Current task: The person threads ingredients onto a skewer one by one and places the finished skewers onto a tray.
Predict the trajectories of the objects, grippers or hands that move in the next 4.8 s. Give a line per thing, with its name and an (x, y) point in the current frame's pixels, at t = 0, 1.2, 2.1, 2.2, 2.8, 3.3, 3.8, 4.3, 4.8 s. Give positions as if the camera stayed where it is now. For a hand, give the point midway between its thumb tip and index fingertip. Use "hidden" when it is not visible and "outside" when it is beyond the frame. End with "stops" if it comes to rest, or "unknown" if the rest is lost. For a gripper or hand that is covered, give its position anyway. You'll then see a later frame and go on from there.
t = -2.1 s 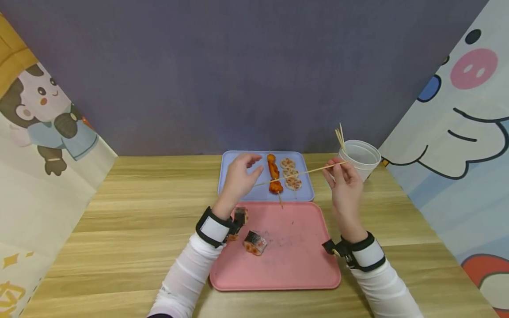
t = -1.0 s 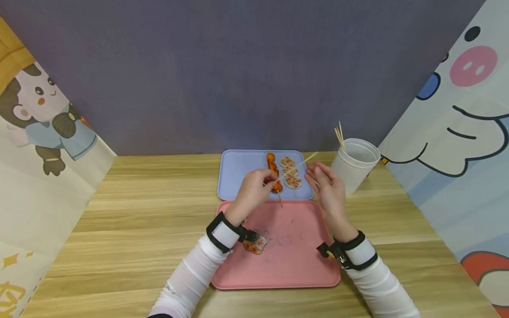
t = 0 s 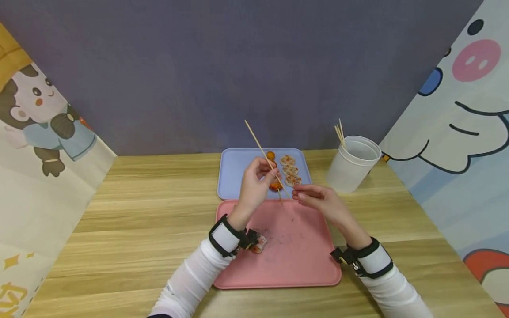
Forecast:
bamboo skewer: (265, 155) (272, 171) (293, 177) (294, 177) (296, 177) (296, 176) (297, 177) (290, 177) (279, 169)
dark-skinned fish piece: (230, 229) (230, 229) (230, 229) (230, 229) (229, 228) (226, 230) (225, 233) (228, 214) (226, 175)
left hand: (279, 168) (282, 183) (244, 212) (242, 216) (231, 233) (230, 237) (228, 237) (232, 218) (229, 176)
right hand: (300, 193) (301, 201) (326, 204) (328, 204) (330, 204) (331, 204) (331, 205) (327, 201) (318, 188)

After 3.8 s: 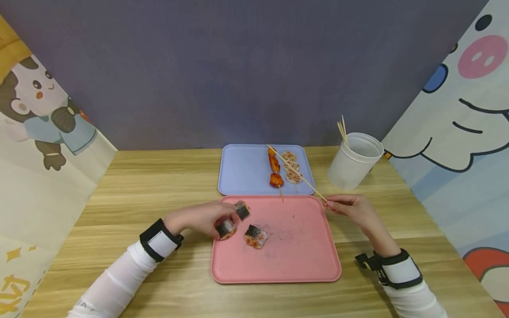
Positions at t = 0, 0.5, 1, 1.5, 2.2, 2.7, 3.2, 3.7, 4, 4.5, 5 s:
bamboo skewer: (298, 174) (292, 173) (281, 166) (278, 175) (281, 173) (280, 176) (278, 176) (276, 175) stops
dark-skinned fish piece: (226, 229) (229, 211) (227, 172) (229, 161) (231, 156) (234, 159) (230, 158) (229, 156) (229, 158) (226, 154) (226, 154)
left hand: (229, 233) (233, 214) (231, 173) (230, 159) (231, 155) (234, 157) (231, 154) (226, 149) (227, 151) (222, 146) (222, 146)
right hand: (332, 202) (328, 198) (320, 186) (322, 188) (325, 189) (324, 190) (321, 192) (319, 194) (320, 194) (317, 196) (317, 197)

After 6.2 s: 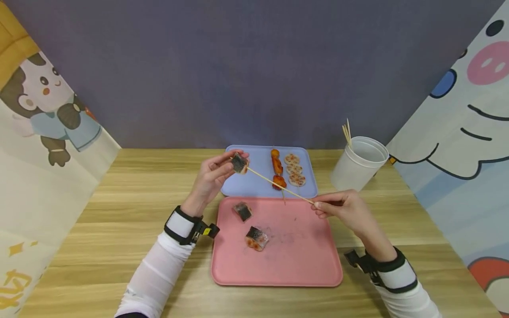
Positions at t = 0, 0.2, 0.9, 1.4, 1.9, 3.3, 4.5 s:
bamboo skewer: (278, 185) (279, 178) (277, 180) (278, 177) (278, 180) (266, 178) (266, 181)
dark-skinned fish piece: (239, 163) (236, 160) (238, 161) (241, 159) (240, 163) (269, 182) (268, 183)
left hand: (237, 157) (233, 153) (235, 152) (236, 151) (235, 155) (267, 178) (266, 179)
right hand: (318, 203) (319, 198) (314, 199) (317, 197) (317, 198) (306, 205) (302, 205)

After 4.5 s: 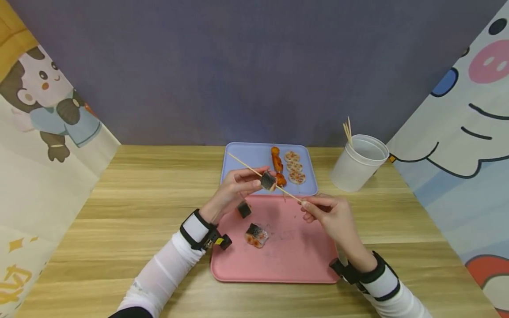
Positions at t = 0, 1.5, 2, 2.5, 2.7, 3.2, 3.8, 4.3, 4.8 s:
bamboo skewer: (266, 178) (269, 176) (291, 168) (303, 166) (304, 167) (304, 165) (307, 163) (308, 163) (300, 162)
dark-skinned fish piece: (269, 181) (291, 192) (315, 188) (325, 186) (325, 187) (326, 186) (329, 183) stops
dark-skinned fish piece: (256, 236) (256, 236) (256, 236) (256, 236) (255, 236) (257, 234) (263, 223) (261, 205) (253, 182)
left hand: (266, 176) (281, 198) (263, 232) (260, 242) (258, 240) (258, 238) (263, 227) (263, 206) (256, 183)
right hand: (303, 203) (305, 200) (327, 197) (341, 197) (340, 197) (338, 195) (343, 193) (343, 192) (342, 188)

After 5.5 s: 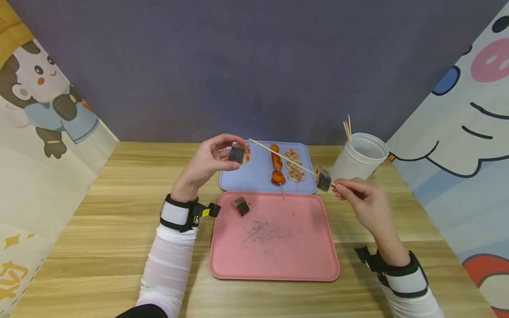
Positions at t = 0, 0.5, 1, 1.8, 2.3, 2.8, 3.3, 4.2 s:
bamboo skewer: (292, 163) (287, 169) (287, 170) (287, 170) (288, 172) (287, 172) (286, 170) (282, 171)
dark-skinned fish piece: (323, 179) (321, 185) (320, 186) (321, 186) (320, 187) (319, 188) (319, 187) (312, 189)
dark-skinned fish piece: (239, 154) (236, 147) (235, 146) (235, 146) (239, 150) (241, 149) (240, 146) (239, 143)
left hand: (243, 154) (239, 143) (238, 142) (238, 143) (241, 146) (240, 140) (241, 138) (235, 134)
right hand: (339, 187) (338, 192) (338, 193) (338, 194) (338, 194) (336, 195) (333, 195) (328, 197)

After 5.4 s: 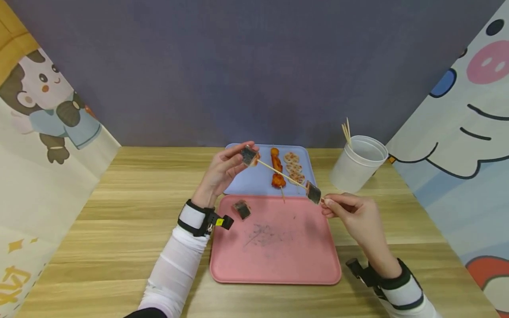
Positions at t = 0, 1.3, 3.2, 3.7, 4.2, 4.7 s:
bamboo skewer: (284, 176) (278, 177) hidden (275, 169) (275, 169) (285, 170)
dark-skinned fish piece: (313, 193) (307, 195) hidden (296, 193) (295, 192) (309, 192)
dark-skinned fish piece: (250, 156) (255, 161) hidden (284, 181) (283, 181) (297, 181)

